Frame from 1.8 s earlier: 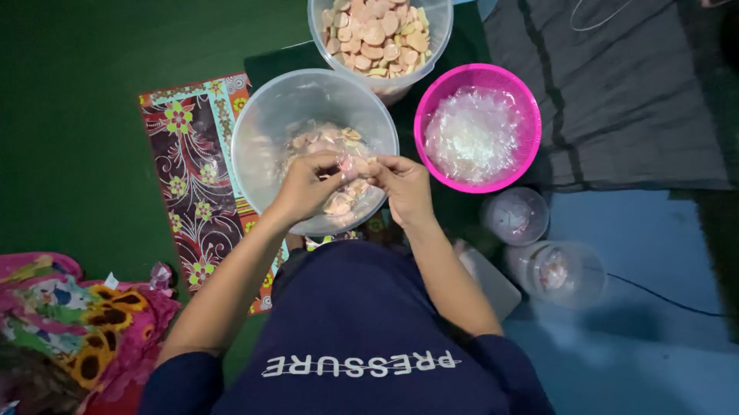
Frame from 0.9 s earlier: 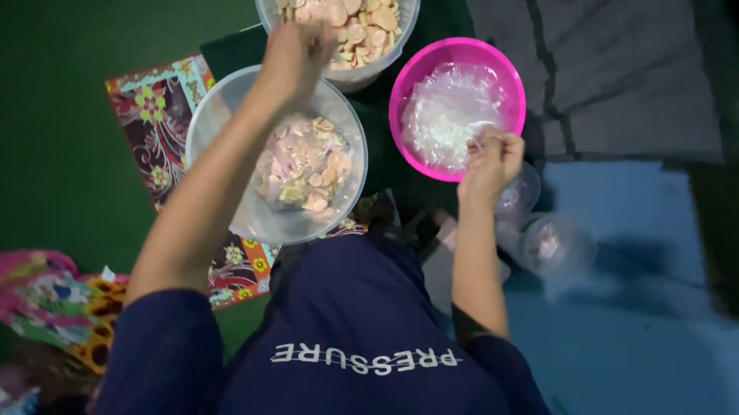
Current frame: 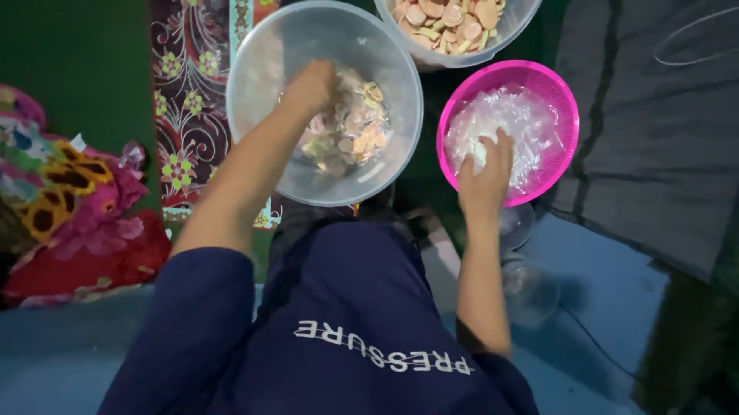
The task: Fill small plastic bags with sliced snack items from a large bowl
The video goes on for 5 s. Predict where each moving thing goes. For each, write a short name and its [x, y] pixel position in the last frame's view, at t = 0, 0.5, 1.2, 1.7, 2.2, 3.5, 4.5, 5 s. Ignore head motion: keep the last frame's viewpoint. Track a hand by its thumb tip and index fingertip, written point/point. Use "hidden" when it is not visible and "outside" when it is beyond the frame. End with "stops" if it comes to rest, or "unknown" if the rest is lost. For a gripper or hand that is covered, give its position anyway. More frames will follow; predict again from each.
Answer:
small clear snack bag: hidden [345, 105] [349, 170] [328, 159] [340, 152] [485, 39] hidden hidden
small clear snack bag: hidden hidden hidden hidden hidden hidden [327, 109] [328, 127]
left hand: [330, 96]/[325, 95] [342, 98]/[343, 99] [339, 185]/[342, 184] [312, 157]/[310, 159] [327, 160]/[328, 150] [267, 171]/[271, 165] [310, 126]/[313, 123] [307, 135]/[309, 120]
right hand: [472, 160]/[479, 140] [369, 161]/[389, 136] [354, 173]/[365, 166] [338, 166]/[340, 167] [362, 147]/[357, 139] [521, 31]/[514, 21] [436, 165]/[451, 152] [333, 136]/[350, 118]

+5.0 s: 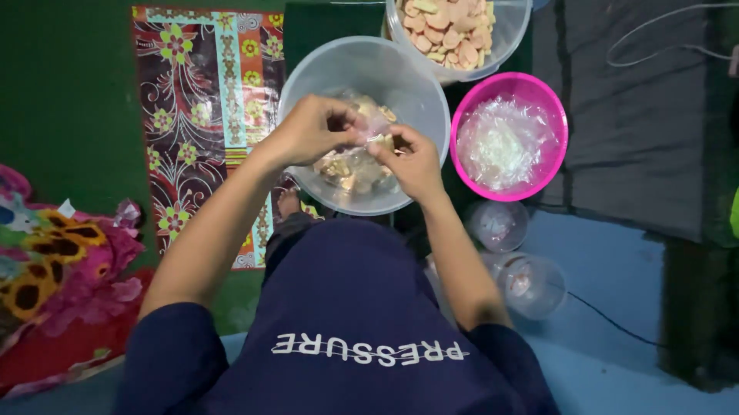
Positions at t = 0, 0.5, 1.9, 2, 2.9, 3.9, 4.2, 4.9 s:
small clear snack bag: [374, 138] [379, 137] [376, 126] [375, 128] [537, 27] hidden hidden hidden
small clear snack bag: hidden hidden hidden hidden hidden [438, 180] [415, 173] [361, 167]
left hand: [365, 144]/[364, 131] [358, 149]/[350, 143] [363, 131]/[360, 110] [363, 141]/[364, 100] [334, 169]/[338, 159] [438, 184]/[434, 165] [394, 168]/[389, 157] [351, 166]/[342, 167]
right hand: [373, 149]/[385, 131] [387, 139]/[393, 123] [398, 140]/[390, 142] [389, 143]/[386, 133] [548, 0]/outside [457, 153]/[450, 141] [403, 182]/[408, 160] [368, 170]/[373, 170]

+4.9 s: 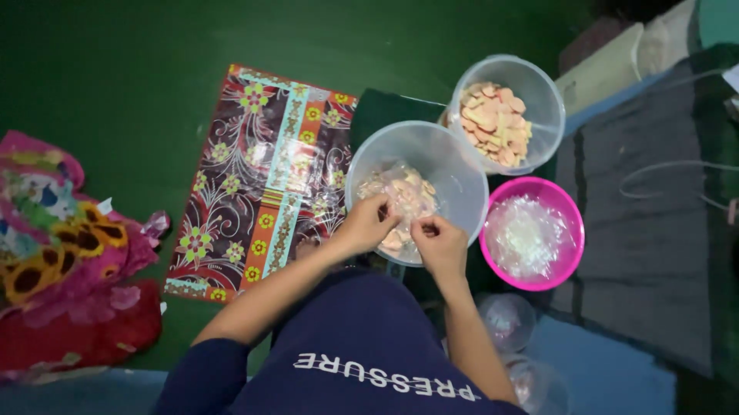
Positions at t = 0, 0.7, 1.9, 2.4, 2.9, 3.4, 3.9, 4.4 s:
small clear snack bag: [406, 221] [424, 206] [514, 231] hidden hidden hidden hidden hidden
small clear snack bag: hidden hidden hidden hidden [436, 227] [399, 223] [396, 226] [414, 211]
left hand: [399, 218]/[391, 217] [404, 213]/[404, 194] [395, 205]/[392, 203] [406, 215]/[401, 204] [432, 231]/[440, 224] [402, 231]/[399, 232] [385, 220]/[381, 216] [401, 214]/[401, 202]
right hand: [412, 225]/[416, 226] [436, 214]/[437, 209] [515, 247]/[511, 229] [491, 274]/[496, 266] [435, 236]/[442, 221] [397, 228]/[409, 225] [401, 229]/[406, 231] [430, 221]/[430, 215]

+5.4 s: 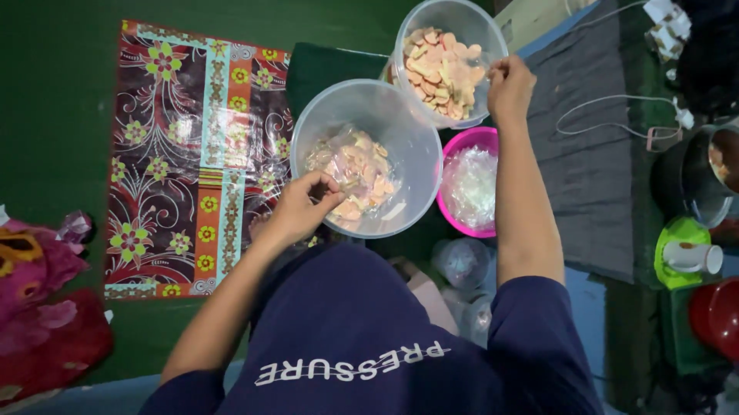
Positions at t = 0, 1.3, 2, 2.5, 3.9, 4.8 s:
small clear snack bag: [471, 76] [483, 176] hidden hidden hidden hidden
small clear snack bag: hidden hidden [372, 142] [389, 132] [373, 173] [396, 174]
left hand: [342, 195]/[336, 194] [360, 165]/[357, 157] [371, 158]/[373, 154] [368, 136]/[373, 127] [360, 169]/[355, 169] [380, 169]/[368, 171]
right hand: [499, 74]/[494, 71] [473, 193]/[487, 173] [455, 255]/[458, 248] [453, 209]/[459, 199] [370, 187]/[374, 171] [400, 186]/[405, 190]

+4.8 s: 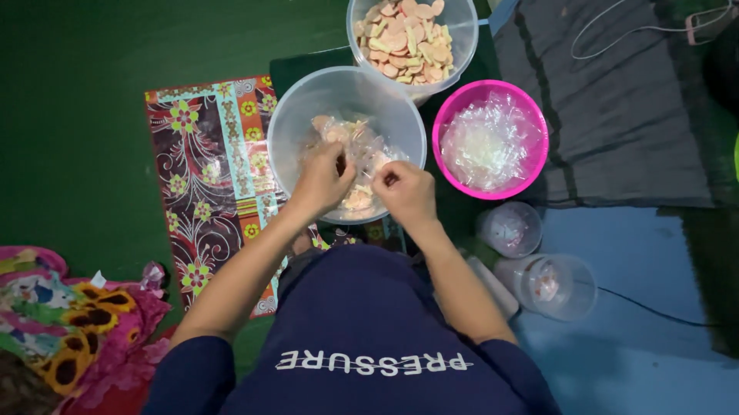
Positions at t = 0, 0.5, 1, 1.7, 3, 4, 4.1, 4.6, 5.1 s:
small clear snack bag: [369, 164] [368, 155] [421, 39] [455, 43] hidden hidden hidden hidden hidden
small clear bag of yellow snack strips: hidden hidden hidden hidden [349, 151] [343, 162] [340, 164] [340, 168] [346, 162]
left hand: [353, 164]/[342, 168] [345, 155]/[339, 141] [323, 165]/[318, 163] [300, 171]/[296, 171] [347, 133]/[337, 131] [329, 176]/[332, 162] [339, 178]/[334, 168] [332, 170]/[332, 166] [328, 164]/[320, 162]
right hand: [377, 174]/[381, 177] [383, 158]/[383, 155] [443, 42]/[448, 35] [470, 23]/[461, 15] [364, 155]/[395, 106] [339, 188]/[352, 128] [343, 173]/[344, 160] [349, 171]/[359, 163] [345, 179]/[348, 175]

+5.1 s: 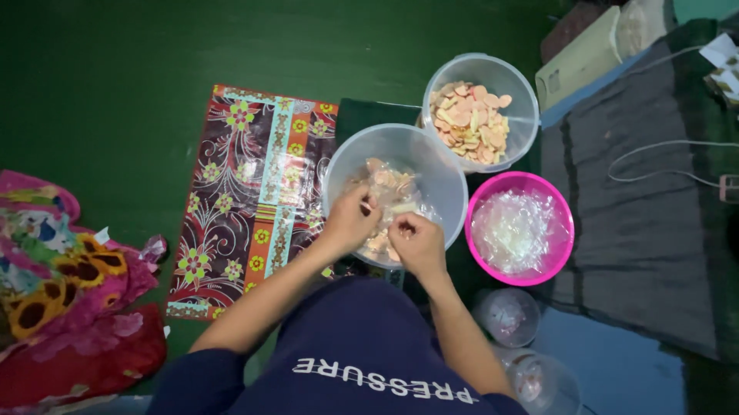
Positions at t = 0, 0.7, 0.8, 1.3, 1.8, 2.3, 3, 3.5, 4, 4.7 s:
small clear bag of yellow snack strips: [395, 212] [410, 188] [443, 170] [495, 134] [548, 231] [519, 233] hidden hidden hidden hidden
small clear bag with round pink slices: hidden [422, 224] [449, 207] [511, 148] [530, 252] [494, 254] [461, 269] [479, 287] [470, 285] [469, 275]
left hand: [380, 208]/[372, 204] [382, 193]/[384, 172] [384, 191]/[381, 171] [360, 220]/[361, 209] [360, 229]/[358, 218] [396, 248]/[395, 239] [465, 270]/[461, 252] [468, 286]/[487, 274] [453, 302]/[451, 296] [454, 280]/[457, 277]
right hand: [389, 226]/[392, 224] [426, 198]/[424, 200] [452, 176]/[449, 179] [506, 128]/[512, 127] [537, 232]/[557, 236] [513, 233]/[517, 227] [470, 283]/[473, 276] [479, 292]/[489, 277] [456, 297]/[469, 296] [481, 287]/[492, 284]

